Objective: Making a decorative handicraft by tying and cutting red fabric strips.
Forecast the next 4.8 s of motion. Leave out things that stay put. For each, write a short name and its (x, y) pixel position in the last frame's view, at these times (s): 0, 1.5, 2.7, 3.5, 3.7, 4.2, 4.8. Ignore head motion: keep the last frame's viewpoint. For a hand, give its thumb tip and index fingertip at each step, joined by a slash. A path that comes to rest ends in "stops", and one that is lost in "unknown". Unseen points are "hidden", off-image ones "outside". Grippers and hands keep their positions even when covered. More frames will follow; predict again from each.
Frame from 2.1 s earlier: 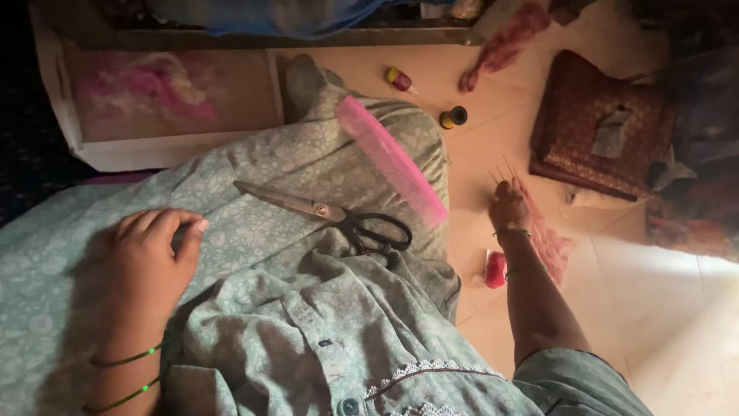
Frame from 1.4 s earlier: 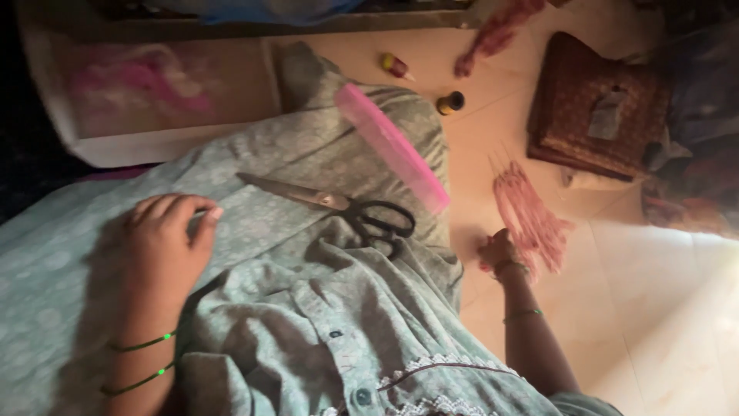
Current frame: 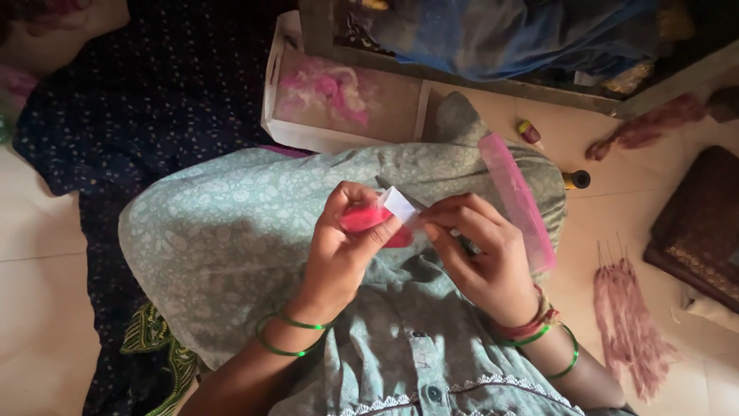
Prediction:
red thread bundle: (372, 222) (382, 236) (367, 247) (383, 229) (373, 211) (380, 204) (385, 217)
clear plastic packet: (385, 215) (399, 225) (381, 223) (401, 218) (400, 210) (388, 206) (386, 217)
left hand: (394, 220)/(376, 208) (380, 231)/(362, 217) (377, 238)/(375, 215) (374, 224)/(366, 222) (354, 208)/(353, 203) (359, 205)/(354, 200) (351, 205)/(356, 194)
right hand: (430, 234)/(426, 223) (520, 147)/(519, 135) (421, 191)/(414, 163) (452, 186)/(447, 161) (454, 207)/(437, 168) (432, 219)/(423, 156) (404, 229)/(405, 155)

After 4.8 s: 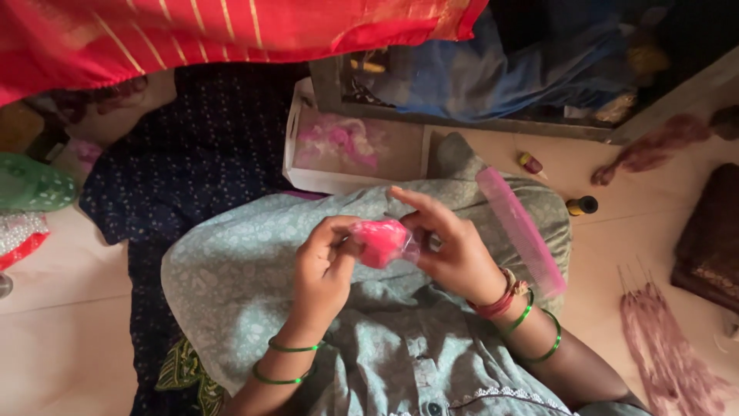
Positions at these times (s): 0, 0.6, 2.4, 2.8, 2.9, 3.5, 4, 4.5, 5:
red thread bundle: (380, 242) (370, 133) (361, 213) (363, 188) (367, 188) (393, 202) (383, 224) (402, 218) (411, 213)
clear plastic packet: (381, 242) (277, 204) hidden hidden hidden hidden hidden hidden hidden
left hand: (358, 237)/(361, 227) (233, 226)/(235, 212) (342, 207)/(340, 174) (328, 189)/(337, 169) (337, 188)/(345, 172) (382, 220)/(384, 180) (368, 216)/(371, 205) (385, 220)/(384, 214) (390, 230)/(376, 223)
right hand: (407, 256)/(400, 190) (429, 106)/(444, 65) unknown

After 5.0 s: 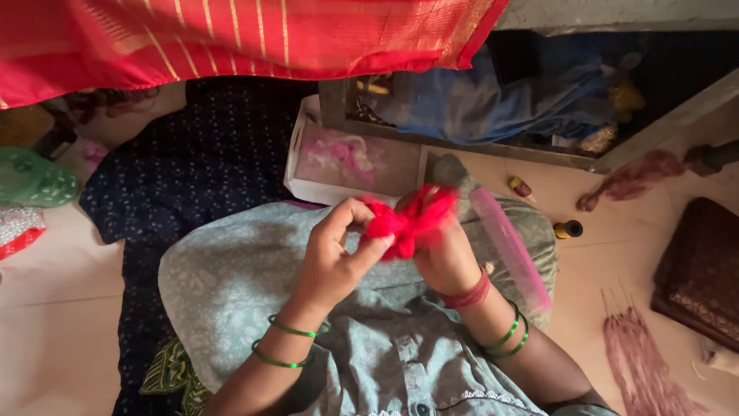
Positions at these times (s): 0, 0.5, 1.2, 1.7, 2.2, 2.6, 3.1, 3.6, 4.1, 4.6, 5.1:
red thread bundle: (406, 221) (367, 224) (408, 225) (381, 231) (400, 254) (383, 239) (381, 216) (357, 242) (347, 279) (356, 234) (366, 221)
left hand: (386, 236)/(373, 228) (275, 235)/(272, 213) (395, 252)/(398, 234) (404, 260)/(394, 248) (392, 244)/(391, 229) (381, 232)/(376, 226) (380, 223)/(371, 223) (335, 203)/(325, 199) (367, 299)/(362, 240) (332, 232)/(344, 190) (369, 230)/(372, 204)
right hand: (430, 198)/(407, 206) (437, 213)/(432, 212) (476, 187)/(470, 180) (412, 226)/(411, 207) (414, 250)/(415, 231) (404, 242)/(399, 222) (401, 231)/(400, 206) (408, 260)/(388, 270) (391, 270)/(391, 278) (482, 187)/(477, 177) (385, 237)/(386, 214)

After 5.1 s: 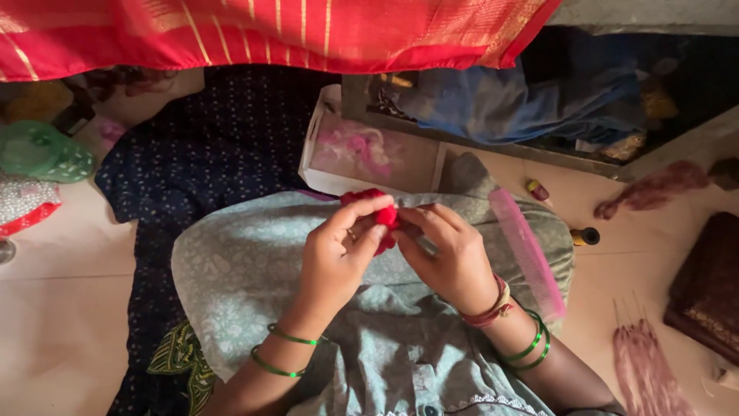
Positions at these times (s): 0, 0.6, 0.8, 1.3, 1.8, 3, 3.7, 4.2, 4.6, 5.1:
red thread bundle: (379, 217) (399, 241) (397, 240) (398, 240) (391, 221) (396, 184) (411, 232) stops
long red thread hank: hidden hidden hidden hidden hidden hidden (557, 249) (518, 248) (529, 252) (518, 255)
pink plastic comb: (528, 253) (528, 253) (528, 253) (528, 253) (528, 253) (528, 253) (539, 260) (634, 253) (576, 217) (572, 212)
left hand: (382, 227)/(387, 200) (387, 239)/(390, 220) (402, 239)/(392, 222) (392, 227)/(389, 223) (381, 215)/(392, 213) (396, 184)/(398, 181) (519, 251)/(512, 257) (472, 272)/(464, 277) (467, 290)/(457, 294) (446, 284)/(434, 288)
right hand: (399, 235)/(402, 212) (420, 235)/(421, 220) (418, 234)/(414, 223) (422, 237)/(423, 226) (415, 232)/(412, 200) (405, 221)/(397, 195) (559, 290)/(575, 270) (626, 276)/(630, 281) (598, 261)/(598, 256) (591, 260)/(599, 254)

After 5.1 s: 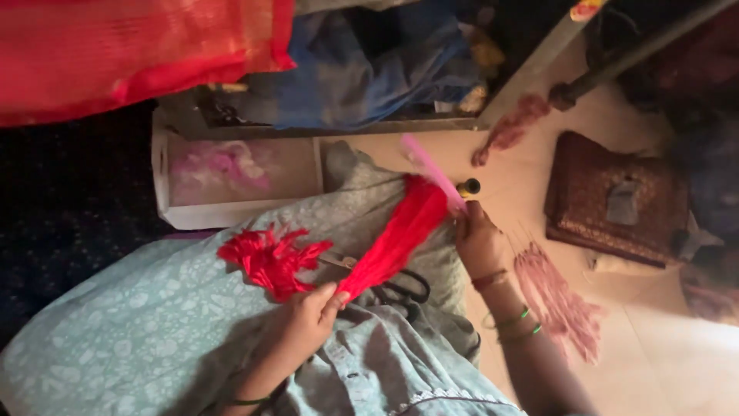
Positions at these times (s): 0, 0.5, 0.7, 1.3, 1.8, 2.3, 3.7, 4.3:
long red thread hank: (397, 236) (386, 233) (387, 233) (384, 240) (397, 236) (386, 244) (225, 221) (397, 212)
pink plastic comb: (435, 176) (500, 171) (400, 213) (396, 237) (491, 168) (404, 220) (448, 304) (448, 304)
left hand: (337, 291)/(328, 298) (324, 292)/(315, 302) (324, 284)/(314, 294) (322, 295)/(315, 299) (340, 286)/(327, 291) (318, 278)/(305, 286) (216, 197)/(197, 205) (345, 270)/(337, 271)
right hand: (464, 213)/(469, 205) (494, 210)/(494, 212) (463, 244)/(461, 239) (461, 257)/(458, 253) (494, 217)/(489, 220) (463, 250)/(463, 243) (220, 265)/(204, 174) (470, 176)/(466, 172)

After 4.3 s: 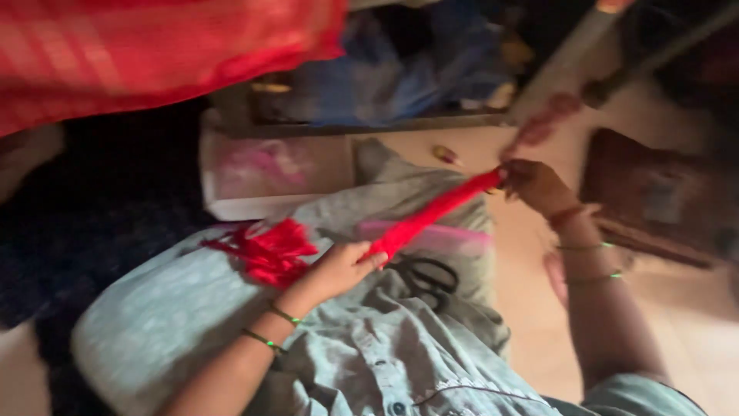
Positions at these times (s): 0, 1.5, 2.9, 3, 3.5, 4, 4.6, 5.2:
long red thread hank: (433, 213) (425, 242) (415, 243) (421, 238) (418, 240) (417, 238) (404, 238) (389, 246)
pink plastic comb: (427, 237) (479, 209) (460, 211) (502, 184) (452, 214) (471, 205) (506, 192) (501, 236)
left hand: (382, 264)/(374, 265) (359, 279)/(356, 284) (354, 281)/(349, 287) (354, 284)/(346, 290) (350, 279)/(341, 287) (344, 280)/(333, 287) (332, 280)/(322, 287) (313, 273)/(308, 276)
right hand: (507, 181)/(503, 177) (521, 241)/(521, 234) (503, 233)/(503, 222) (516, 224)/(518, 213) (510, 237)/(509, 230) (498, 244)/(498, 234) (518, 232)/(521, 223) (511, 253)/(505, 247)

